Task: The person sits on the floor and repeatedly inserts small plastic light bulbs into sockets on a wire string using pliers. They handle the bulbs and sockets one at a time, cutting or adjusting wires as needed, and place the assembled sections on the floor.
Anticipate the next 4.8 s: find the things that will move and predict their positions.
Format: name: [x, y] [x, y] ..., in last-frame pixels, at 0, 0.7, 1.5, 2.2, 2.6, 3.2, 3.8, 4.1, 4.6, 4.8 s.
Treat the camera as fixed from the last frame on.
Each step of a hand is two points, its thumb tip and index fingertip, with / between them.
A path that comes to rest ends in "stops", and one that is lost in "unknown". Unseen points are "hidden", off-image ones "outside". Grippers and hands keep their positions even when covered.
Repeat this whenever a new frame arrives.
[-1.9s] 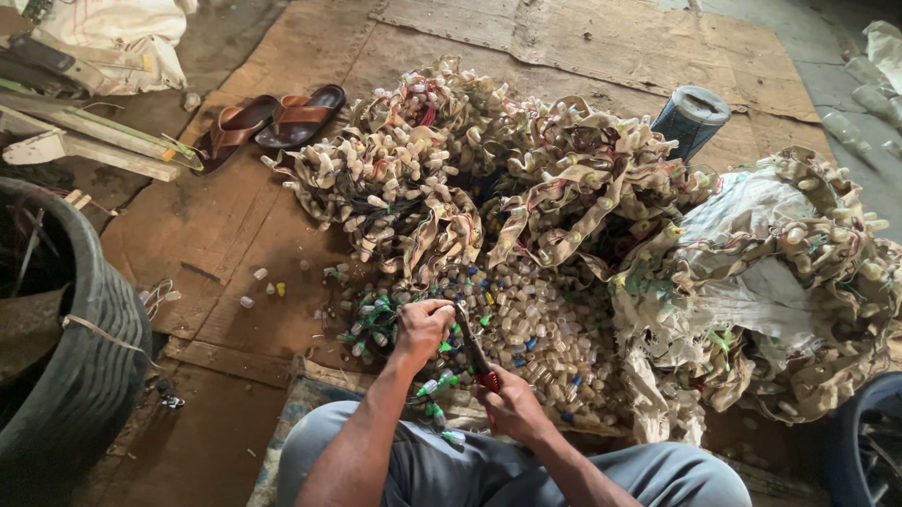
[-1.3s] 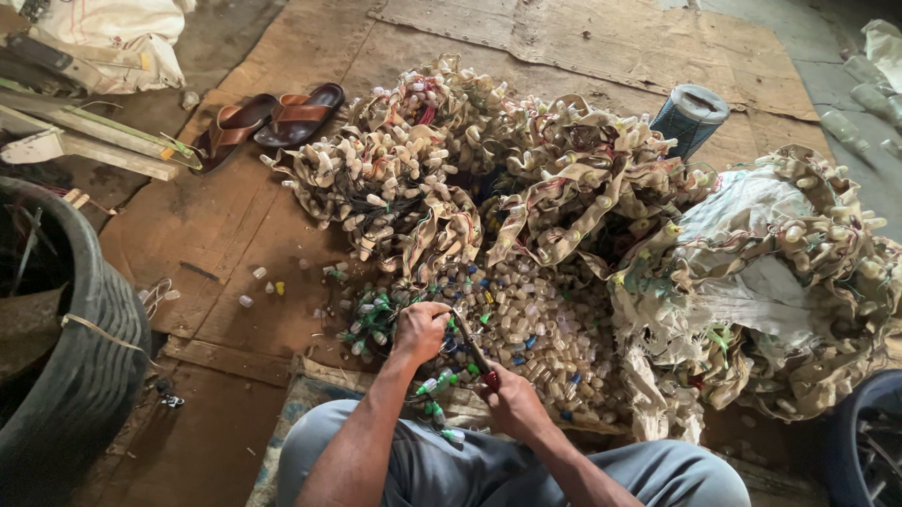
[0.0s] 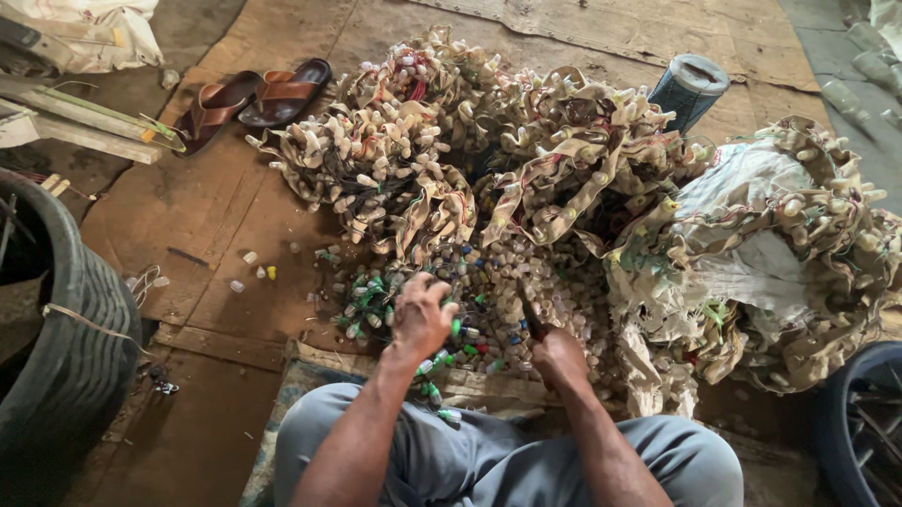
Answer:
red-handled pliers: [536, 327] [561, 349] [561, 349] [561, 349] [561, 349] [561, 349] [561, 349] [541, 347] [531, 320] [505, 337]
left hand: [450, 305]/[442, 287] [484, 324]/[492, 309] [486, 331]/[486, 321] [481, 325]/[481, 322] [481, 320]/[479, 313] [479, 322]/[479, 312] [487, 328]/[483, 315] [469, 311]/[466, 305] [453, 295]/[458, 301] [438, 282]/[447, 285]
right hand: [537, 342]/[540, 344] [506, 334]/[498, 327] [505, 314]/[500, 324] [502, 319]/[496, 320] [540, 320]/[537, 292] [495, 324]/[488, 315] [503, 311]/[496, 317] [528, 322]/[554, 303] [522, 346]/[526, 336] [511, 367]/[505, 348]

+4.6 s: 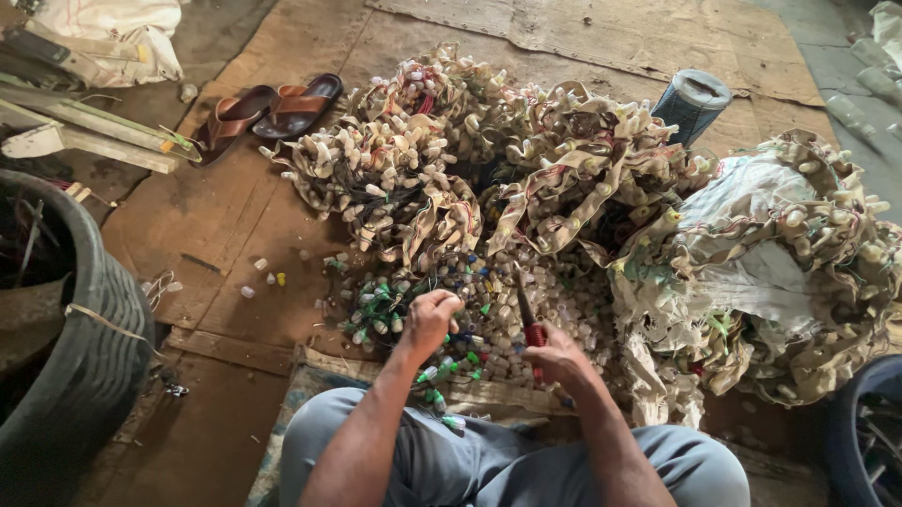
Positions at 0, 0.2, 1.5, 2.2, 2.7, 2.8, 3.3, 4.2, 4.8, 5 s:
red-handled pliers: [531, 325] [506, 340] [495, 353] [500, 332] [523, 322] [520, 325] [512, 346] [499, 379] stops
light string with green sockets: [400, 321] [398, 323] [396, 327] [395, 325] [402, 320] [402, 321] [405, 327] [399, 341] stops
left hand: [456, 302]/[461, 308] [442, 289]/[450, 292] [438, 299]/[436, 302] [449, 297]/[457, 297] [452, 312]/[440, 313] [446, 350]/[432, 348] [453, 351]/[460, 327] [454, 359]/[456, 355] [459, 351]/[462, 345] [451, 355]/[456, 350]
right hand: [525, 353]/[529, 344] [514, 374]/[507, 355] [499, 389]/[492, 366] [496, 333]/[499, 350] [517, 329]/[515, 336] [513, 337]/[512, 343] [477, 339]/[473, 336] [480, 355]/[476, 348] [481, 338]/[474, 334] [483, 343]/[477, 329]

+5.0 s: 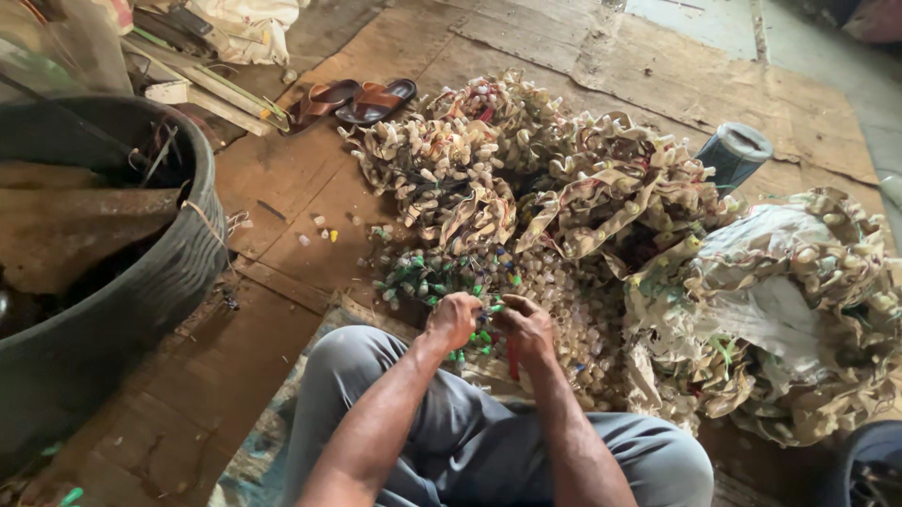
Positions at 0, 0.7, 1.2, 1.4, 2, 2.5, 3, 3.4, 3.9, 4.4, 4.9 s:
red-handled pliers: [513, 358] [513, 358] [519, 338] [519, 319] [508, 324] [495, 317] [495, 301] [519, 296] [514, 315] [512, 296] [512, 296]
left hand: [475, 312]/[480, 310] [485, 307]/[484, 298] [483, 287]/[483, 284] [476, 280]/[477, 281] [474, 263]/[474, 265] [476, 273]/[475, 274] [474, 274]/[474, 275] [479, 268]/[475, 253] [475, 325]/[473, 322] [496, 316]/[498, 307] [489, 309]/[495, 308]
right hand: [504, 308]/[501, 298] [508, 297]/[505, 300] [511, 334]/[529, 332] [509, 326]/[511, 333] [505, 360]/[505, 342] [500, 361]/[497, 346] [488, 331]/[496, 337] [514, 319]/[511, 327] [513, 341]/[516, 345] [511, 304]/[504, 317] [508, 308]/[509, 304]

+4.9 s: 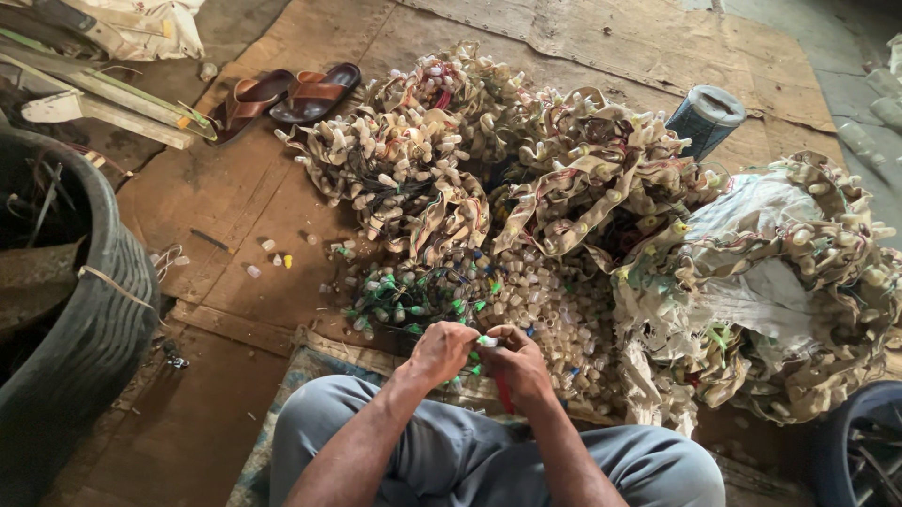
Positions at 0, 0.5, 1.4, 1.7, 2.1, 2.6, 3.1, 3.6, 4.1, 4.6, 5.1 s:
red-handled pliers: [503, 390] [503, 390] [503, 390] [503, 390] [503, 390] [495, 366] [492, 374] [488, 360] [477, 359] [476, 356] [478, 365]
left hand: [468, 342]/[475, 340] [471, 338]/[472, 339] [472, 342]/[478, 335] [476, 341]/[477, 334] [469, 338]/[472, 316] [468, 312]/[465, 309] [447, 295]/[450, 299] [439, 287]/[435, 292] [443, 293]/[440, 300] [433, 306]/[438, 300] [445, 308]/[438, 309]
right hand: [490, 341]/[490, 334] [506, 337]/[504, 330] [488, 337]/[481, 337] [493, 335]/[486, 336] [503, 330]/[497, 329] [493, 378]/[518, 363] [485, 382]/[505, 383] [488, 397]/[484, 375] [479, 398]/[476, 378] [472, 398]/[480, 379] [483, 405]/[482, 384]

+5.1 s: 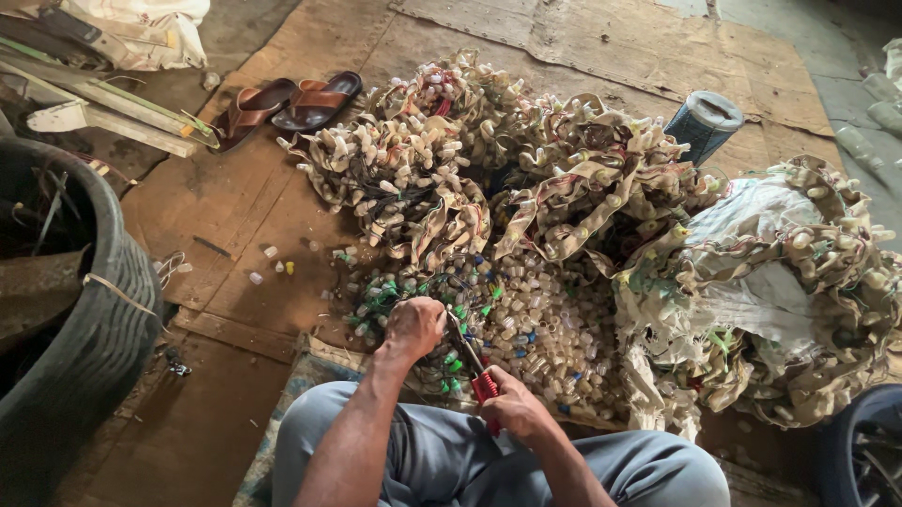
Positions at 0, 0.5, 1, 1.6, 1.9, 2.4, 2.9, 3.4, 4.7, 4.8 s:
red-handled pliers: [478, 372] [479, 358] [471, 360] [465, 366] [468, 360] [506, 355] [507, 358] [506, 385] stops
left hand: [445, 314]/[438, 316] [434, 299]/[433, 306] [435, 300]/[439, 308] [422, 326]/[435, 320] [432, 310]/[435, 318] [436, 297]/[435, 300] [464, 333]/[458, 328] [461, 349]/[457, 343] [464, 353]/[473, 333] [469, 346]/[474, 323]
right hand: [484, 412]/[482, 390] [483, 393]/[478, 376] [476, 401]/[470, 380] [467, 407]/[465, 390] [464, 387]/[471, 375] [496, 348]/[494, 368] [504, 363]/[502, 370] [506, 351]/[523, 333] [481, 339]/[476, 349] [481, 330]/[477, 345]

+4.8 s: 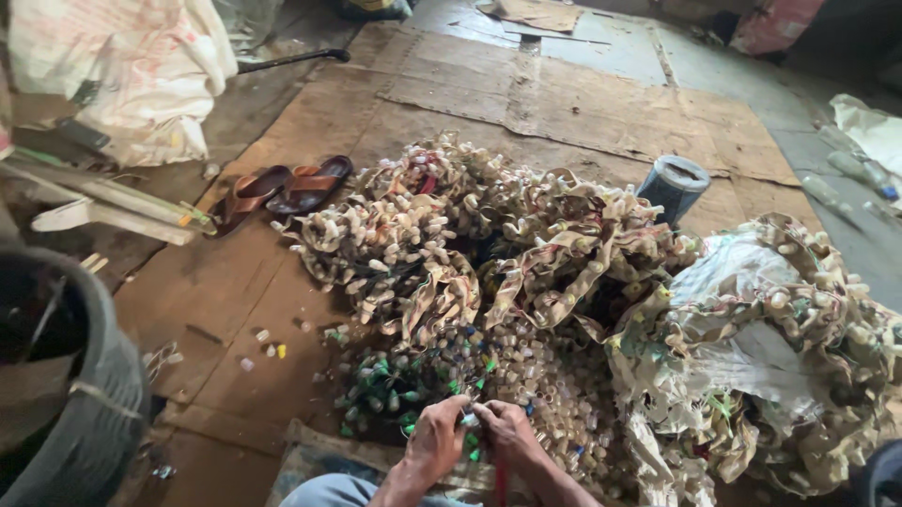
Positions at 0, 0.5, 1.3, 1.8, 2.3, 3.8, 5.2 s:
red-handled pliers: [500, 475] [500, 475] [500, 475] [500, 475] [500, 475] [517, 430] [481, 408]
left hand: [465, 423]/[468, 399] [463, 390]/[467, 380] [466, 382]/[469, 375] [465, 382]/[469, 375] [460, 387]/[459, 371] [442, 361]/[439, 358] [451, 366]/[450, 366]
right hand: [477, 404]/[474, 420] [482, 385]/[476, 389] [491, 378]/[488, 373] [488, 378]/[487, 372] [492, 370]/[486, 376] [506, 435]/[511, 435] [473, 423]/[486, 434]

